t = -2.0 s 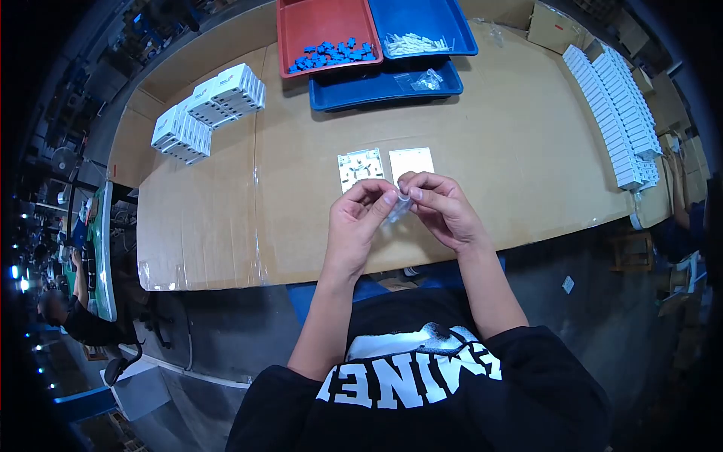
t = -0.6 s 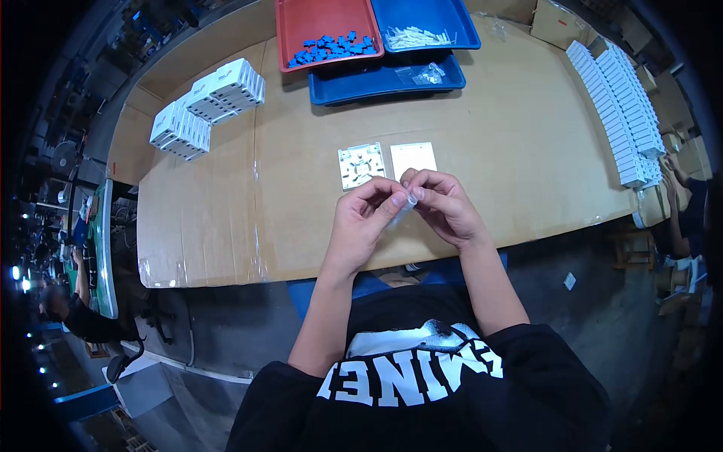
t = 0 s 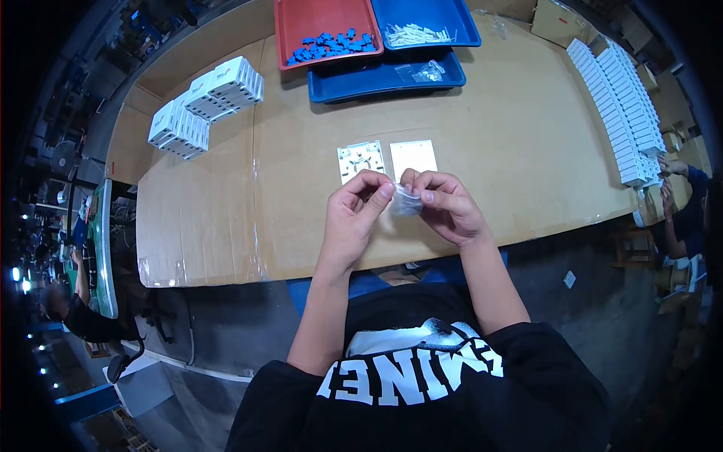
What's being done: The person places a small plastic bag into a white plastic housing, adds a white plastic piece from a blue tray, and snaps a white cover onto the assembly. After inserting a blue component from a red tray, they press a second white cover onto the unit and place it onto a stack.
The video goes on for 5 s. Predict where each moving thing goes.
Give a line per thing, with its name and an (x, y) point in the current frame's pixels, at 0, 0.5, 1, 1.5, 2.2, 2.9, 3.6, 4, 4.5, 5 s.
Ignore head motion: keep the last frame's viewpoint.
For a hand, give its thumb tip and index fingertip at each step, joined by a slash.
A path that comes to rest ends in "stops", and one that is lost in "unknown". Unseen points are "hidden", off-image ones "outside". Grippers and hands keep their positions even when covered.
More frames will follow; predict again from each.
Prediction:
small clear plastic bag: (406, 201) (405, 212) (400, 203) (400, 177) (404, 180) (403, 189) (390, 178) (391, 181) (393, 185) (394, 187)
left hand: (392, 191)/(394, 190) (406, 197)/(407, 195) (391, 188)/(393, 184) (393, 186)/(391, 178) (386, 183)/(386, 173) (391, 190)/(386, 174) (375, 178)/(380, 173) (374, 180)/(381, 175) (376, 183)/(380, 177) (379, 184)/(379, 174)
right hand: (426, 196)/(421, 198) (420, 189)/(413, 192) (421, 192)/(414, 191) (420, 170)/(417, 162) (405, 184)/(399, 171) (405, 191)/(402, 181) (406, 180)/(403, 169) (411, 179)/(409, 174) (413, 176)/(410, 173) (409, 184)/(406, 169)

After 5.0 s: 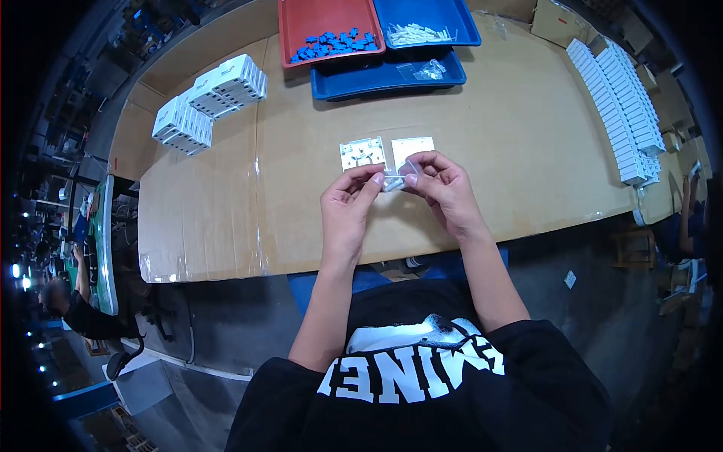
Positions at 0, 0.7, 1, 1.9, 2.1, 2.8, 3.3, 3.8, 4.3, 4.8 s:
small clear plastic bag: (395, 180) (404, 180) (404, 180) (397, 175) (395, 171) (388, 192) (366, 159) stops
left hand: (381, 177)/(381, 167) (389, 183)/(387, 182) (392, 183)/(395, 182) (377, 173)/(381, 166) (379, 174)/(379, 166) (372, 192)/(378, 189) (351, 160)/(346, 153) (353, 168)/(351, 166) (355, 186)/(355, 167) (354, 186)/(354, 170)
right hand: (410, 177)/(407, 163) (416, 166)/(418, 161) (412, 168)/(414, 161) (417, 167)/(414, 163) (413, 169)/(410, 163) (404, 187)/(399, 183) (383, 156)/(377, 152) (382, 165)/(379, 161) (385, 159)/(381, 158) (384, 154)/(382, 153)

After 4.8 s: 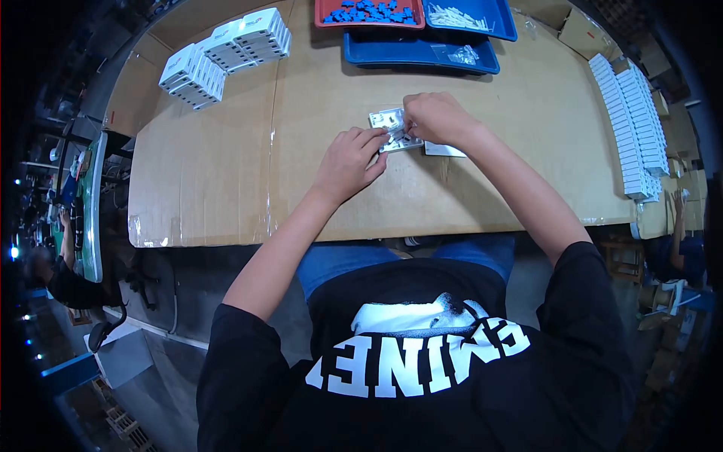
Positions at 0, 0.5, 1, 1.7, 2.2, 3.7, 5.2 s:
small clear plastic bag: (396, 133) (396, 132) (397, 131) (397, 131) (397, 131) hidden (382, 124)
white square plastic cover: (444, 149) (444, 149) (444, 149) (444, 149) (444, 149) (444, 149) (442, 133)
small blue plastic component: hidden hidden hidden outside (498, 0) (383, 120) (381, 103)
left hand: (384, 156)/(387, 139) (384, 157)/(384, 139) (389, 152)/(374, 101) (387, 155)/(376, 107) (389, 155)/(380, 111) (386, 155)/(370, 112) (382, 149)/(366, 104)
right hand: (418, 127)/(415, 126) (417, 135)/(417, 133) (409, 19)/(406, 10) outside (491, 12)/(513, 5) (390, 126)/(387, 114) (451, 156)/(446, 129)

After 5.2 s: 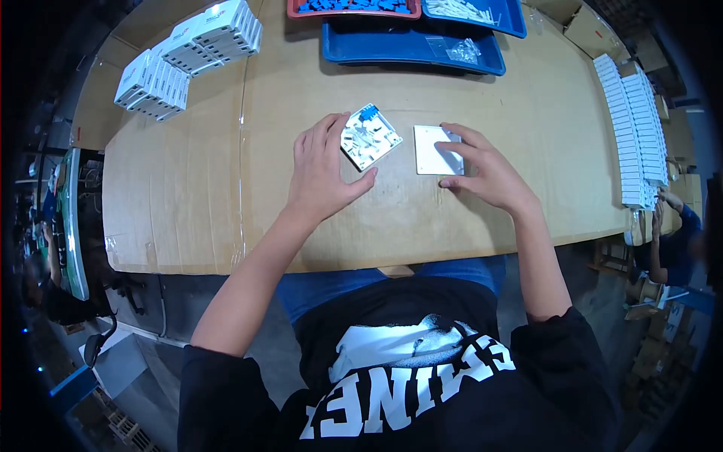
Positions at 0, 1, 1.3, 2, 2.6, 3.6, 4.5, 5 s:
small clear plastic bag: (367, 138) (367, 198) (393, 201) (420, 226) (430, 227) (462, 210) (446, 214) hidden
white square plastic housing: (368, 137) (370, 211) (398, 216) (424, 238) (436, 240) (471, 228) (456, 231) (448, 228)
white square plastic cover: (438, 150) (459, 182) (516, 179) (485, 202) (507, 205) (526, 208) (461, 211) (452, 212)
small blue plastic component: (367, 114) (399, 222) (427, 229) (446, 259) (457, 259) (493, 248) (480, 242) (470, 238)
left hand: (367, 170)/(348, 117) (317, 190)/(381, 167) (350, 188)/(413, 175) (395, 215)/(422, 202) (407, 220)/(441, 201) (439, 194)/(489, 197) (428, 194)/(472, 188) (425, 192)/(462, 188)
right hand: (448, 178)/(444, 145) (447, 206)/(454, 168) (555, 183)/(503, 129) (513, 205)/(460, 158) (537, 209)/(488, 156) (552, 211)/(509, 164) (468, 218)/(447, 189) (448, 221)/(427, 200)

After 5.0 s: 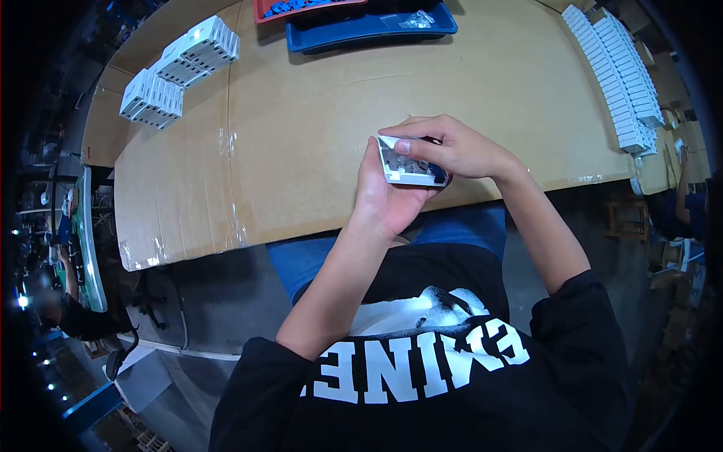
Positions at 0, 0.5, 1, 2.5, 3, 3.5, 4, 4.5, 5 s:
white square plastic housing: (412, 167) (405, 167) (406, 170) (401, 157) (373, 108) (407, 137) (407, 148) (407, 149) (404, 140)
white square plastic cover: (404, 144) (392, 145) (392, 149) (410, 179) (379, 141) (409, 154) (408, 162) stops
left hand: (380, 134)/(418, 127) (376, 137)/(411, 130) (373, 138)/(412, 132) (412, 179)/(413, 141) (353, 136)/(345, 104) (393, 161)/(384, 127) (399, 176)/(389, 141) (401, 176)/(389, 139) (388, 176)/(375, 143)
right hand: (399, 150)/(383, 140) (386, 146)/(379, 149) (386, 149)/(378, 151) (426, 172)/(412, 145) (404, 157)/(407, 117) (423, 161)/(420, 130) (422, 174)/(420, 139) (421, 168)/(419, 140) (428, 159)/(424, 128)

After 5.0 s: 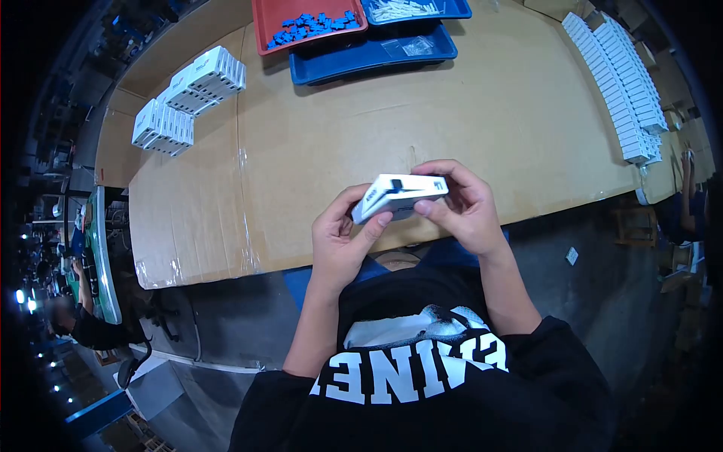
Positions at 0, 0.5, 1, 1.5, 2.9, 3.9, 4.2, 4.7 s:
white square plastic housing: (402, 185) (404, 217) (396, 217) (389, 218) (564, 134) (642, 165) (639, 179) (662, 167)
white square plastic cover: (402, 203) (406, 232) (399, 235) (395, 230) (555, 136) (637, 163) (637, 175) (662, 163)
left hand: (388, 219)/(376, 186) (402, 238)/(396, 213) (389, 246)/(376, 213) (364, 213)/(412, 220) outside (645, 228)/(640, 215) (522, 192)/(514, 207) (496, 187)/(494, 199)
right hand: (424, 205)/(420, 174) (413, 240)/(413, 211) (420, 239)/(419, 209) (419, 221)/(411, 186) (544, 165)/(579, 117) (632, 170)/(654, 168) (635, 177)/(649, 178) (658, 161)/(669, 176)

